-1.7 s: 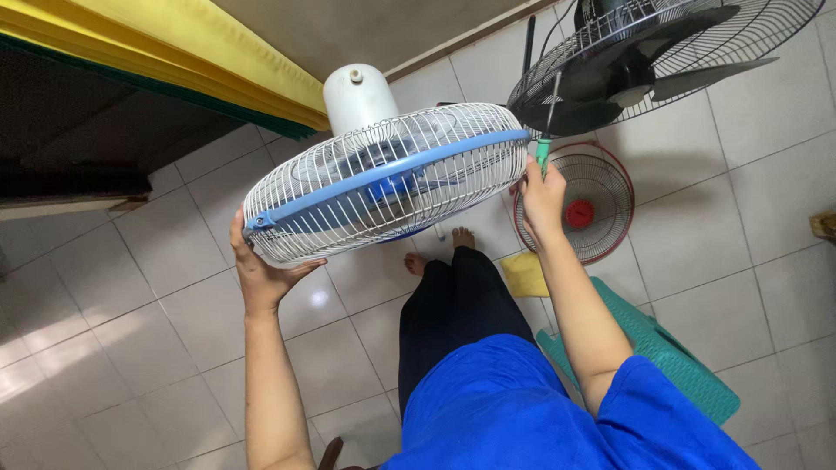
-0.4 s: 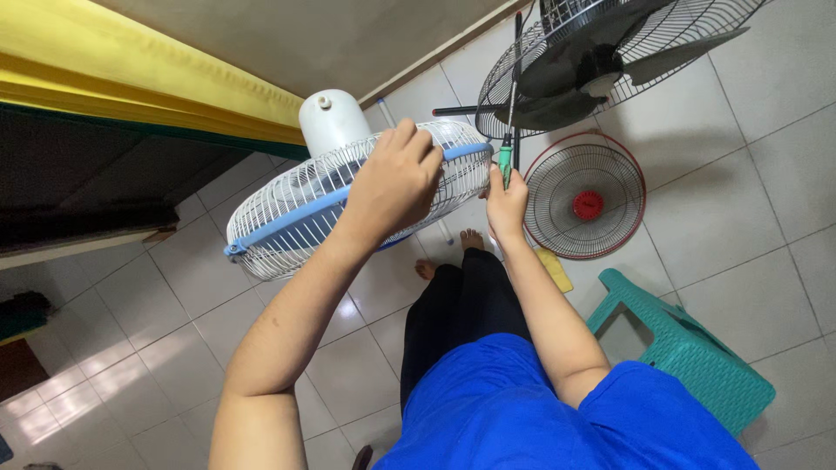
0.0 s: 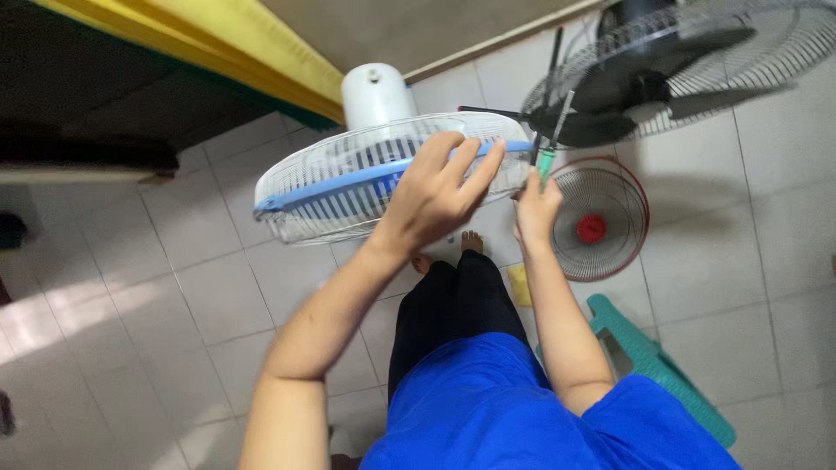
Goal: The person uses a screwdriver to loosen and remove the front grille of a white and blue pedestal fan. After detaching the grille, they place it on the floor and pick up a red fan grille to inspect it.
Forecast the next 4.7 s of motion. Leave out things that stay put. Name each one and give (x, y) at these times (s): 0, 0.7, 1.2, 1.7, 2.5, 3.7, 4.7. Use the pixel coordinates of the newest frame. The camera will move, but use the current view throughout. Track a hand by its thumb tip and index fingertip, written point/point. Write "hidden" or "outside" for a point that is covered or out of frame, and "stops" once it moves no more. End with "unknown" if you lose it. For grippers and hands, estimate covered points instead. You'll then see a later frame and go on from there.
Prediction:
green-handled screwdriver: (549, 154) (551, 151) (531, 163) (304, 211) (304, 202) (294, 204) (263, 219)
white and blue pedestal fan: (389, 176) (392, 159) (388, 171) (295, 216) (301, 212) stops
left hand: (476, 179)/(490, 150) (285, 198)/(295, 182) (264, 230)/(282, 203) (310, 265)/(220, 218) (312, 260)/(238, 212) (311, 260)/(242, 210) (313, 257)/(246, 210)
right hand: (532, 167)/(523, 177) (537, 155)/(525, 158) (533, 191)/(530, 178) (333, 214)/(302, 206) (318, 199)/(305, 188) (313, 196)/(291, 192) (277, 224)/(267, 203)

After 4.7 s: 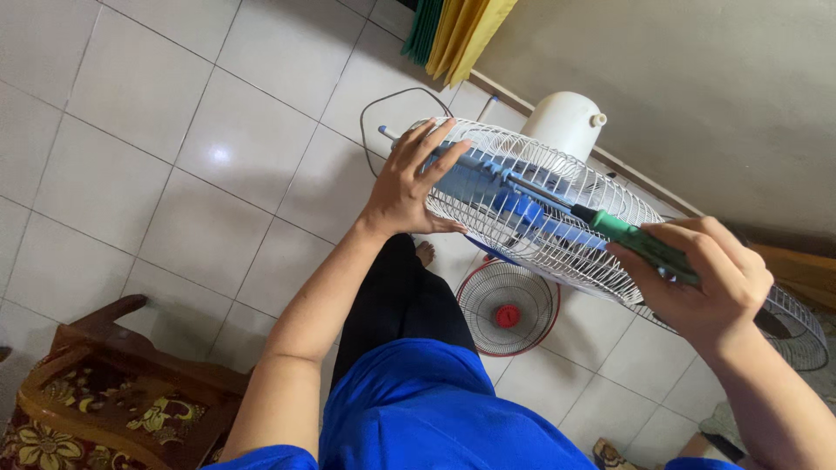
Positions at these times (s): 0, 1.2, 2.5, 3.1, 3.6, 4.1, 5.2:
right hand: (615, 240)/(652, 228) (646, 241)/(662, 212) (617, 232)/(634, 235) (625, 207)/(634, 197) (611, 234)/(629, 226) (606, 240)/(645, 227) (618, 257)/(639, 226)

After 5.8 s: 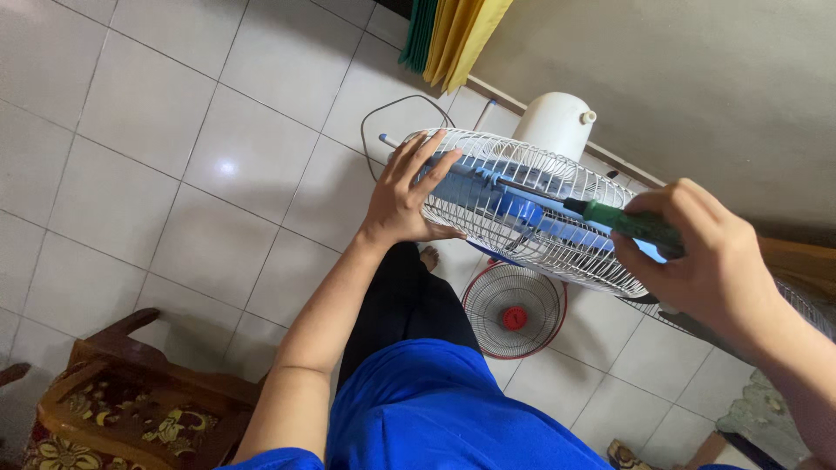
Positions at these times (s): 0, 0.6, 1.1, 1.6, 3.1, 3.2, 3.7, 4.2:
green-handled screwdriver: (585, 209) (581, 213) (580, 208) (578, 213) (569, 217) (572, 212) (576, 219) (575, 208)
right hand: (621, 234)/(636, 206) (613, 236)/(637, 219) (598, 240)/(624, 204) (597, 227)/(608, 224) (592, 249)/(621, 242) (603, 234)/(604, 250) (595, 246)/(608, 212) (605, 210)/(598, 224)

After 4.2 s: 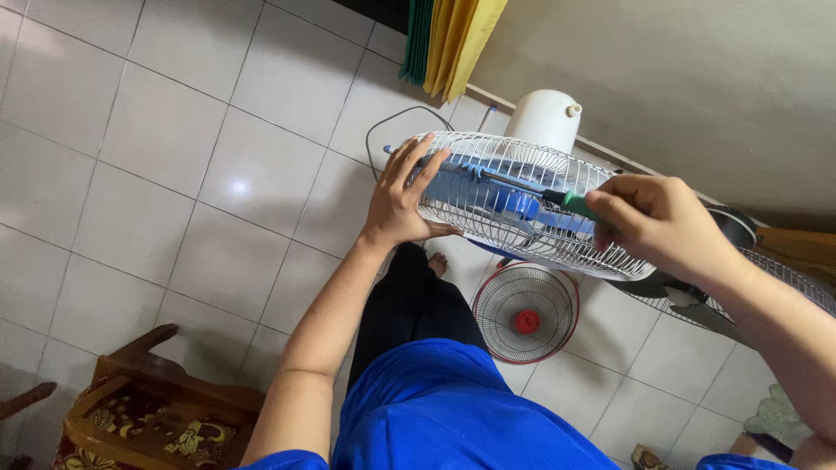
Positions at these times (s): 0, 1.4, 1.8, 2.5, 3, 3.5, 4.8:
left hand: (469, 235)/(447, 152) (464, 235)/(446, 153) (464, 236)/(445, 153) (465, 234)/(445, 152) (463, 236)/(447, 154) (464, 236)/(447, 155) (460, 223)/(433, 120)
right hand: (593, 199)/(589, 215) (588, 194)/(590, 229) (590, 228)/(592, 209) (585, 225)/(592, 196) (584, 193)/(597, 215) (576, 237)/(582, 211) (588, 229)/(599, 200)

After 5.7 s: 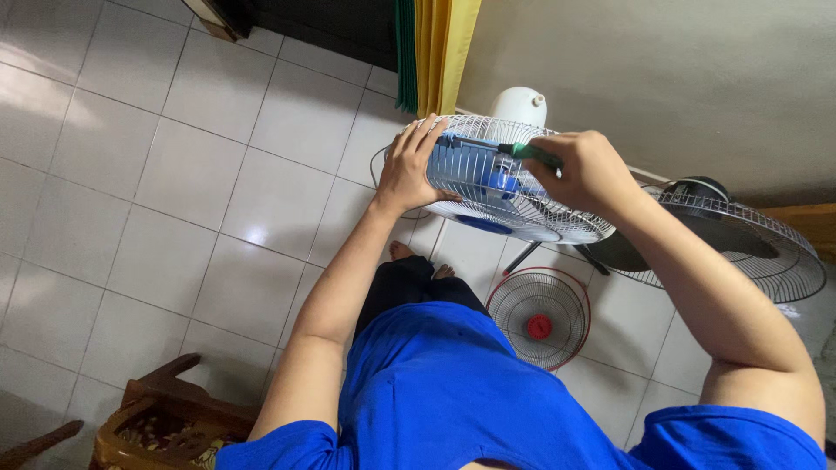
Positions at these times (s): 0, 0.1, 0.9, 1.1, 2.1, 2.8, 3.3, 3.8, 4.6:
green-handled screwdriver: (512, 150) (512, 150) (510, 148) (513, 149) (509, 149) (592, 343) (483, 439) outside (429, 394)
white and blue pedestal fan: (503, 176) (503, 177) (501, 175) (503, 176) (498, 171) (484, 161) (404, 169) stops
left hand: (467, 206)/(442, 120) (467, 203)/(442, 120) (467, 203)/(440, 121) (465, 202)/(440, 120) (461, 197)/(435, 118) (425, 191)/(381, 128) (369, 288)/(348, 220) (363, 294)/(361, 250) (381, 339)/(379, 329)
right hand: (528, 167)/(528, 156) (529, 159)/(534, 155) (522, 161)/(527, 149) (528, 146)/(527, 157) (522, 144)/(526, 167) (592, 324)/(577, 333) (483, 416)/(485, 408) outside (428, 382)/(435, 382)

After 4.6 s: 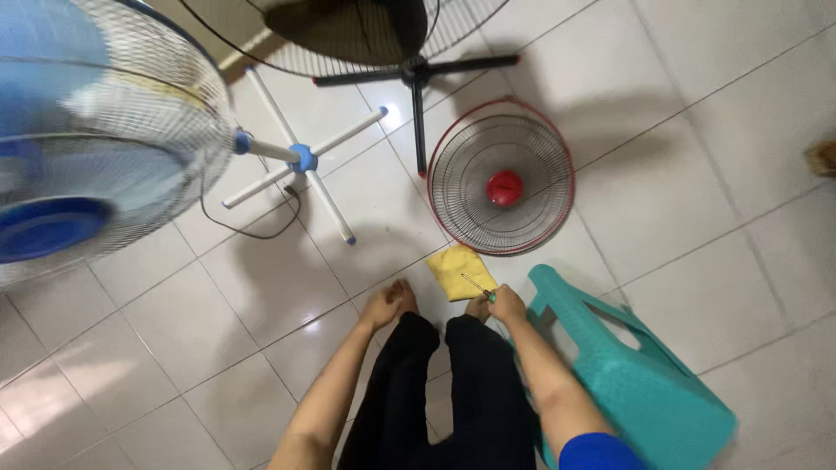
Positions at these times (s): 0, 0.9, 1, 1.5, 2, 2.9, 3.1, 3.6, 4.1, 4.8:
green-handled screwdriver: (487, 294) (477, 250) (503, 242) (526, 240) (553, 237) (517, 205) (517, 204) (516, 207) (543, 203) (550, 201)
red-rimmed fan grille: (503, 183) (503, 183) (487, 177) (465, 169) (472, 163) (463, 181) (462, 179) (461, 175) (465, 138) (434, 151)
yellow cloth: (460, 272) (449, 254) (469, 236) (521, 286) (592, 354) stops
left hand: (410, 288)/(406, 279) (420, 196)/(406, 199) (418, 197)/(409, 205) (403, 187)/(396, 187) (406, 180)/(395, 179) (392, 174)/(389, 189) (390, 172)/(384, 183) (375, 173)/(382, 176) (328, 163)/(341, 162) (284, 220)/(301, 203)
right hand: (470, 286)/(484, 276) (459, 266)/(466, 253) (480, 250)/(497, 230) (550, 276)/(572, 267) (548, 214)/(554, 208) (509, 180)/(504, 191) (510, 184)/(504, 191) (510, 185)/(503, 190) (537, 191)/(534, 190) (552, 190)/(547, 189)

